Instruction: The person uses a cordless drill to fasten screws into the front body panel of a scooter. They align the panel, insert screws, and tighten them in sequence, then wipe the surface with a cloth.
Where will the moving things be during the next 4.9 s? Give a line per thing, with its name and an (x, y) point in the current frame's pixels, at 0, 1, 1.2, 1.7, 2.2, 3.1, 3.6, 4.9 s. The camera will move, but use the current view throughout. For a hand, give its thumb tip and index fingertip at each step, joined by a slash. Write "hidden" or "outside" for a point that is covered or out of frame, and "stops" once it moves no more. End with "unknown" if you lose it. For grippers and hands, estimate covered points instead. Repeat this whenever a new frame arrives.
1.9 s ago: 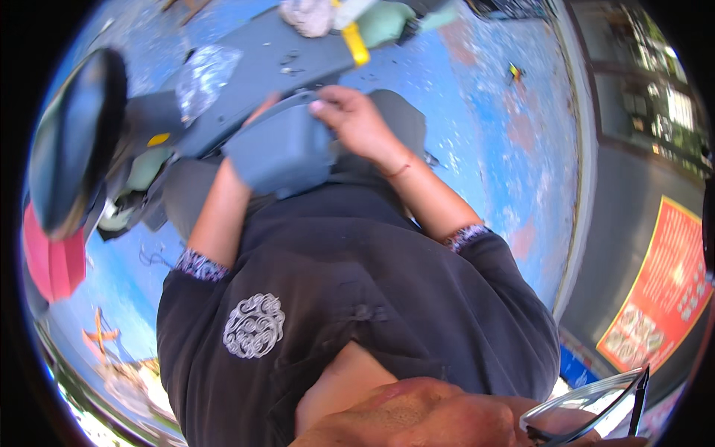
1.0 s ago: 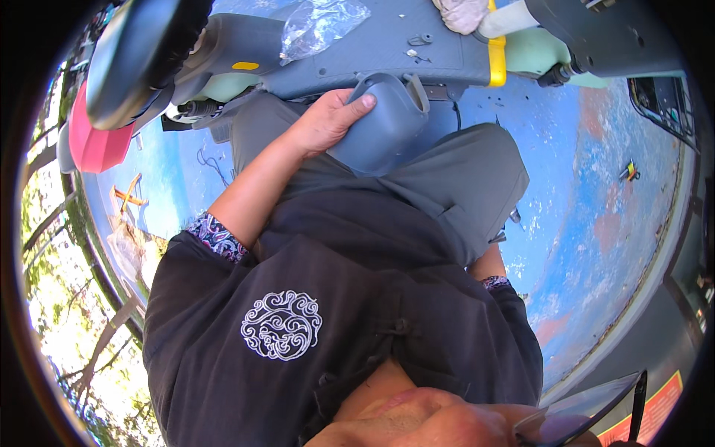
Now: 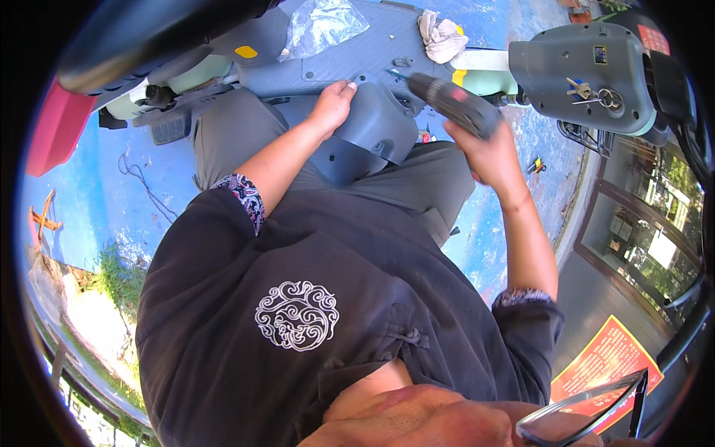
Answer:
gray and red cordless drill: (460, 106) (411, 81) (413, 81) (417, 80) (395, 88) (411, 96) (418, 103) (410, 99)
right hand: (451, 129)/(456, 110) (403, 102)/(409, 99) (404, 103)/(410, 102) (403, 102)/(409, 105) (394, 109)/(409, 105) (404, 113)/(415, 106) (405, 119)/(408, 109) (397, 115)/(398, 105)

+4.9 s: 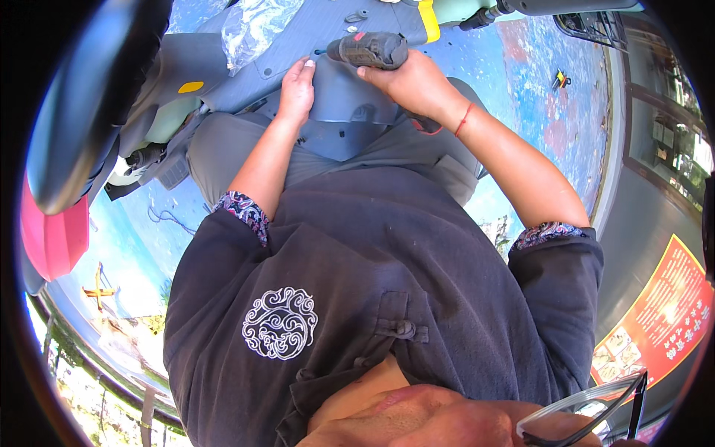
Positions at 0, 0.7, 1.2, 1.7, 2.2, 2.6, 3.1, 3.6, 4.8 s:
gray plastic scooter cover: (349, 97) (345, 98) (343, 99) (343, 98) (342, 98) (343, 95) (315, 64) (304, 107) (304, 107)
gray and red cordless drill: (372, 51) (364, 54) (363, 62) (354, 54) (357, 51) (380, 50) (441, 45) (465, 60) (465, 77)
left hand: (311, 61)/(315, 57) (308, 62)/(310, 58) (310, 63)/(313, 59) (310, 62)/(313, 58) (312, 62)/(319, 72) (313, 62)/(321, 64) (314, 17)/(314, 16) outside (412, 65)/(425, 42)
right hand: (362, 73)/(365, 62) (358, 78)/(366, 68) (360, 84)/(373, 73) (355, 79)/(371, 68) (355, 74)/(369, 65) (373, 75)/(374, 57) (424, 63)/(424, 59) (451, 74)/(440, 70) (454, 129)/(460, 79)

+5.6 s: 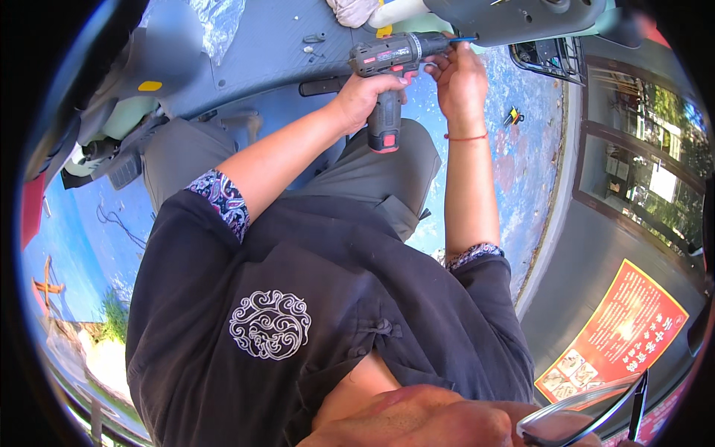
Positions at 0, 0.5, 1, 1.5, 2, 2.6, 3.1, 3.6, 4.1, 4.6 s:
gray and red cordless drill: (389, 61) (389, 63) (390, 64) (390, 64) (389, 65) (400, 64) (399, 64) (401, 63) (403, 61) (424, 58)
left hand: (403, 82)/(412, 76) (404, 84)/(414, 75) (406, 87)/(415, 76) (406, 87)/(416, 75) (405, 86)/(415, 73) (414, 87)/(423, 83) (411, 88)/(424, 83) (414, 87)/(425, 81) (416, 85)/(426, 80) (424, 88)/(430, 76)
right hand: (466, 43)/(444, 35) (462, 41)/(444, 37) (466, 41)/(447, 37) (466, 42)/(448, 38) (465, 41)/(448, 37) (478, 43)/(465, 35) (479, 43)/(466, 36) (482, 46)/(469, 37) (484, 45)/(470, 35) (493, 50)/(475, 36)

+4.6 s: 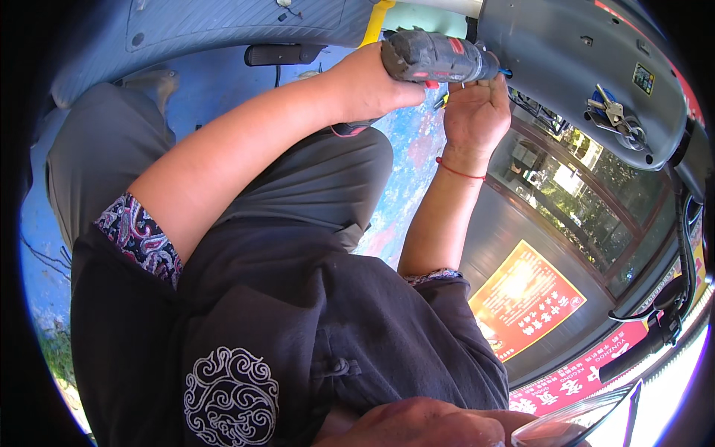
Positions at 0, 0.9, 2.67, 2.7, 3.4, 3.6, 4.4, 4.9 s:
gray and red cordless drill: (431, 59) (412, 58) (441, 54) (441, 57) (431, 61) (429, 61) (396, 54) outside
left hand: (419, 98)/(427, 81) (412, 96)/(422, 87) (436, 92)/(442, 78) (435, 94)/(441, 79) (421, 96)/(439, 76) (419, 96)/(439, 78) (390, 88)/(401, 74) outside
right hand: (504, 76)/(490, 51) (500, 74)/(485, 57) (508, 76)/(494, 56) (507, 76)/(493, 56) (503, 73)/(486, 50) (504, 71)/(487, 50) (499, 79)/(491, 67) (351, 15)/(358, 14)

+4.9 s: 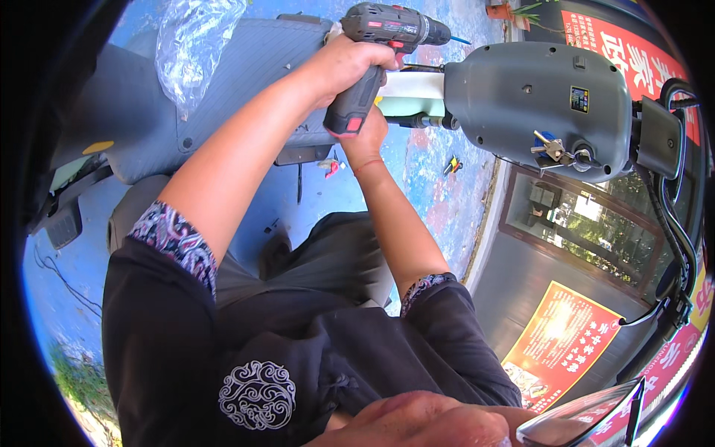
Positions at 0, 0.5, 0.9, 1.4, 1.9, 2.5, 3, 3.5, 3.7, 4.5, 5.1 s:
gray plastic scooter cover: hidden hidden hidden hidden hidden hidden hidden hidden hidden (182, 200) (240, 250)
gray and red cordless drill: (385, 34) (402, 29) (407, 30) (405, 32) (410, 22) (409, 21) (387, 21) (288, 66) (258, 118) (124, 241) (118, 273)
left hand: (392, 63)/(399, 59) (408, 56)/(414, 58) (415, 57)/(418, 60) (410, 58)/(419, 58) (418, 53)/(419, 54) (415, 50)/(420, 51) (392, 48)/(397, 54) (289, 105)/(315, 99) (261, 160)/(289, 141) (152, 293)/(161, 239) (151, 342)/(169, 267)
right hand: (347, 105)/(352, 103) (344, 99)/(350, 100) (346, 100)/(350, 100) (344, 96)/(350, 93) (341, 98)/(348, 101) (342, 103)/(348, 106) (337, 101)/(347, 103) (446, 103)/(392, 80) (431, 81)/(394, 76) (201, 183)/(211, 172) (264, 182)/(265, 170)

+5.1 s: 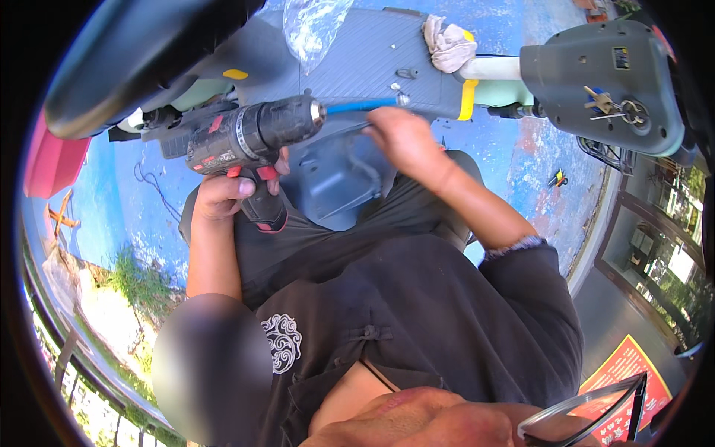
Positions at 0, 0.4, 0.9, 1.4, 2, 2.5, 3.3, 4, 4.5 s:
gray plastic scooter cover: (340, 173) (371, 64) (374, 61) (369, 66) stops
gray and red cordless drill: (244, 136) (272, 84) (279, 100) (283, 103) (303, 117) (305, 119) (309, 140) (310, 150) (309, 150)
small dark screw: hidden hidden (322, 145) (329, 146) hidden hidden (446, 120) (459, 140) (460, 143)
left hand: (245, 185)/(281, 150) (270, 120)/(309, 109) (273, 136)/(316, 123) (276, 139)/(318, 125) (293, 154)/(331, 144) (295, 154)/(327, 146) (313, 164)/(337, 165) (318, 178)/(339, 172) (317, 176)/(338, 173)
right hand: (371, 131)/(374, 122) (406, 31)/(418, 29) (430, 70)/(423, 61) (344, 170)/(333, 156) (350, 169)/(351, 160) (332, 166)/(337, 157) (456, 121)/(448, 114) (471, 138)/(460, 132) (470, 140)/(462, 134)

